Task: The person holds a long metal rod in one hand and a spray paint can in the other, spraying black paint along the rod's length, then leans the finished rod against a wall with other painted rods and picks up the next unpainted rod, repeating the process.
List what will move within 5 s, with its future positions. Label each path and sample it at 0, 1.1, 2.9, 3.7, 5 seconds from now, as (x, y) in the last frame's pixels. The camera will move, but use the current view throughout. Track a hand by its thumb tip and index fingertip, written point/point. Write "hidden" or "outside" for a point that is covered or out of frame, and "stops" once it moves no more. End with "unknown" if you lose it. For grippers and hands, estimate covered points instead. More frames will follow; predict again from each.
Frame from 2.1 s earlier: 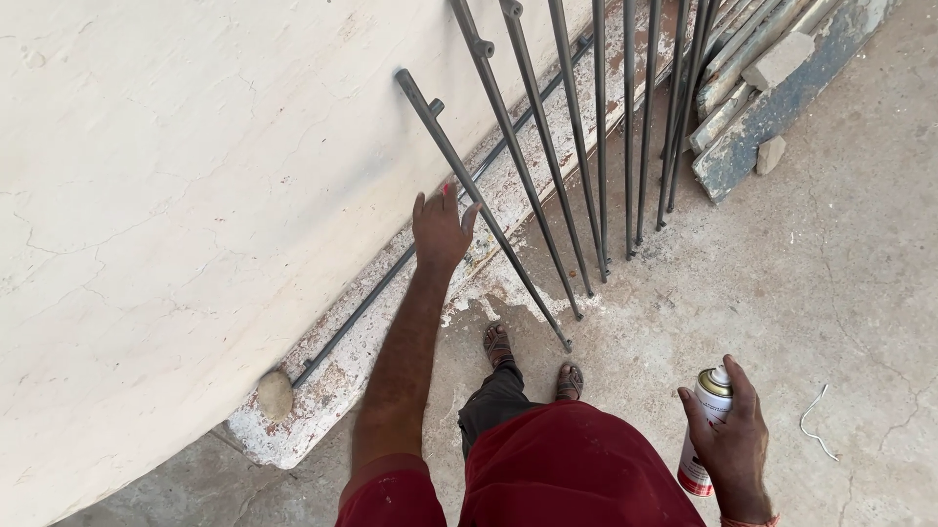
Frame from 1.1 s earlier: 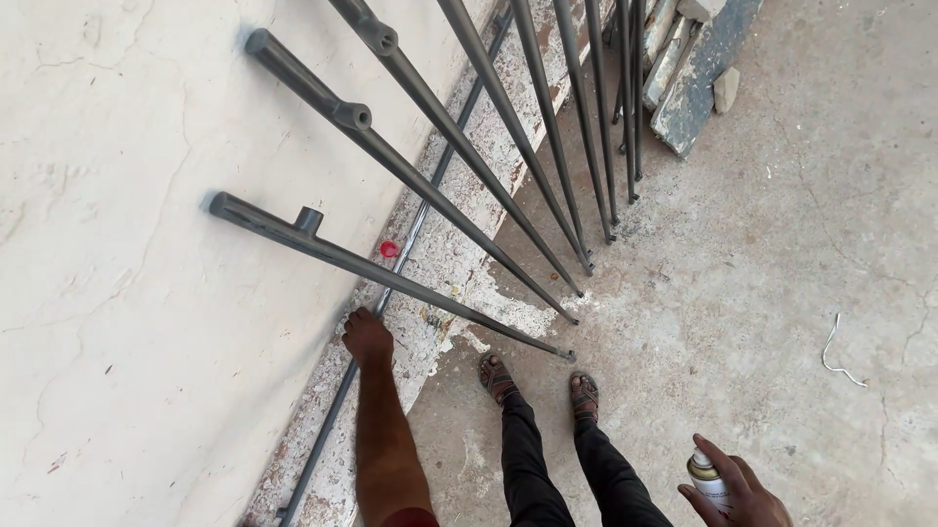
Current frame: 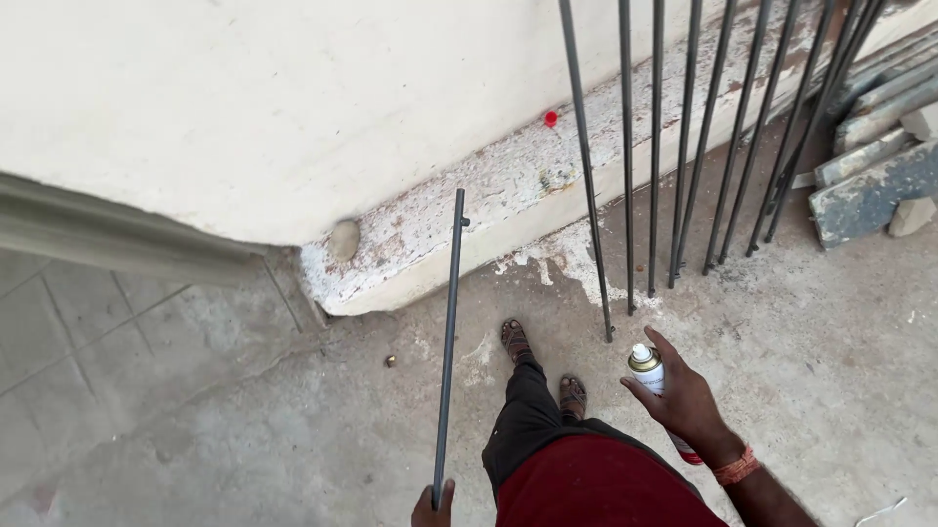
long dark grey metal rod: hidden (463, 471) hidden outside hidden
white and red spray paint can: (660, 395) (451, 491) (418, 508) outside (466, 492)
right hand: (626, 385)/(650, 330) (441, 514)/(410, 468) outside/(391, 486) outside (451, 499)/(443, 470)

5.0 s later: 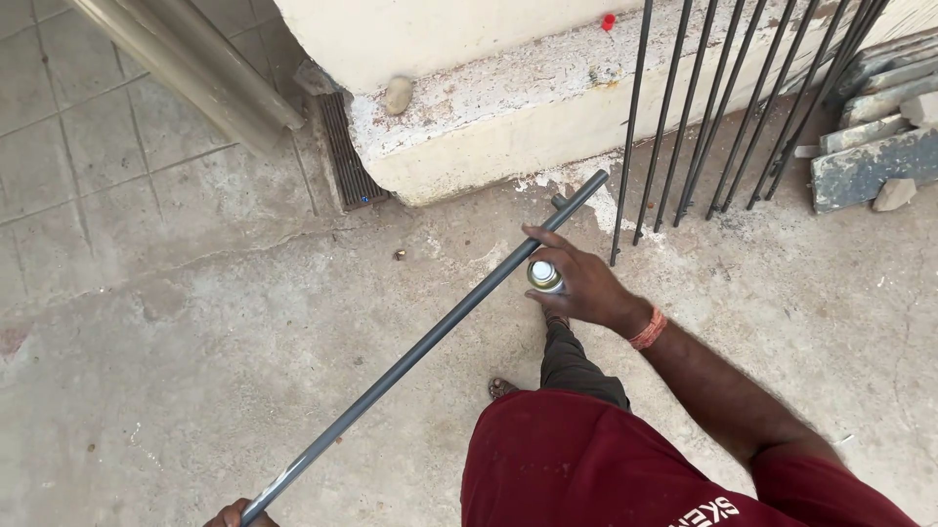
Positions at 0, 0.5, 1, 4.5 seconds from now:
long dark grey metal rod: hidden hidden (261, 481) (384, 331)
white and red spray paint can: (550, 284) (553, 299) (556, 329) (543, 359)
right hand: (528, 297)/(534, 255) (530, 305)/(538, 263) (527, 323)/(524, 286) (519, 308)/(495, 293)

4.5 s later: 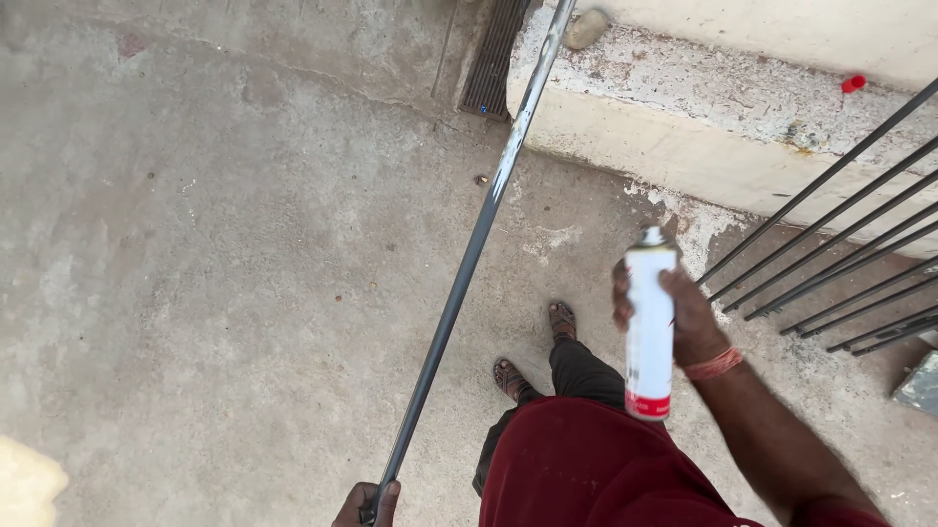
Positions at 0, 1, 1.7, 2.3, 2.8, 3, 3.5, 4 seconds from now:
long dark grey metal rod: (481, 234) (492, 212) (511, 190) (516, 164) (517, 130) (520, 140) (523, 157) (522, 144)
white and red spray paint can: (649, 328) (678, 311) (700, 277) (672, 284) (707, 186) (682, 229) (714, 199) (712, 203)
left hand: (391, 483)/(383, 502) (401, 500)/outside (418, 490)/(404, 520) (421, 476)/(407, 509) stops
right hand: (662, 268)/(636, 246) (725, 219)/(699, 170) (717, 219)/(687, 170) (684, 215)/(662, 165) (703, 170)/(683, 126) (713, 152)/(684, 128) (731, 154)/(706, 131) (678, 193)/(670, 145)

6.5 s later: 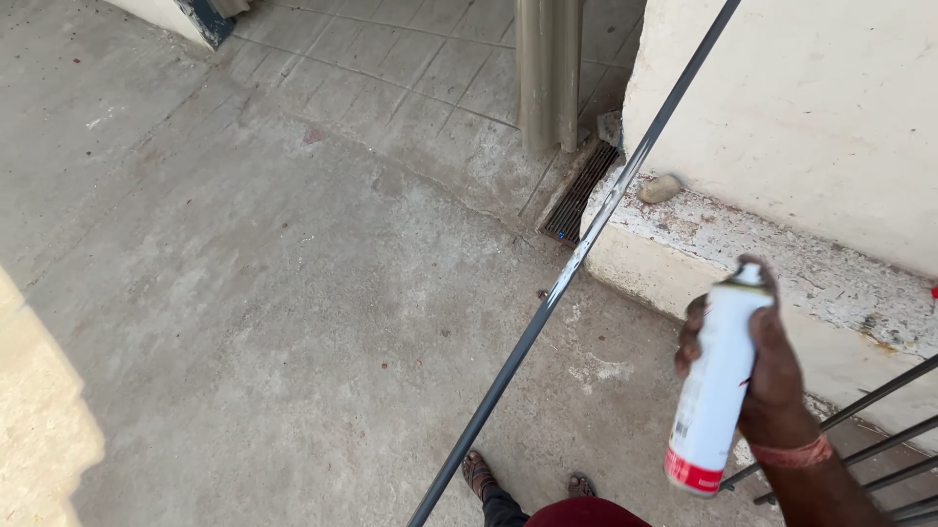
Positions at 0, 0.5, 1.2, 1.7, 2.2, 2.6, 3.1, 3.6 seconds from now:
long dark grey metal rod: hidden hidden (597, 276) (581, 263) (588, 283) (585, 279) (584, 267) (593, 268)
white and red spray paint can: (720, 381) (701, 392) (705, 416) (767, 350) (747, 378) (700, 418) (767, 368) (797, 385)
right hand: (757, 313)/(725, 279) (743, 293)/(722, 259) (754, 347)/(737, 309) (778, 331)/(749, 297) (729, 349)/(713, 311) (753, 350)/(735, 306) (807, 345)/(767, 328) (835, 333)/(807, 307)

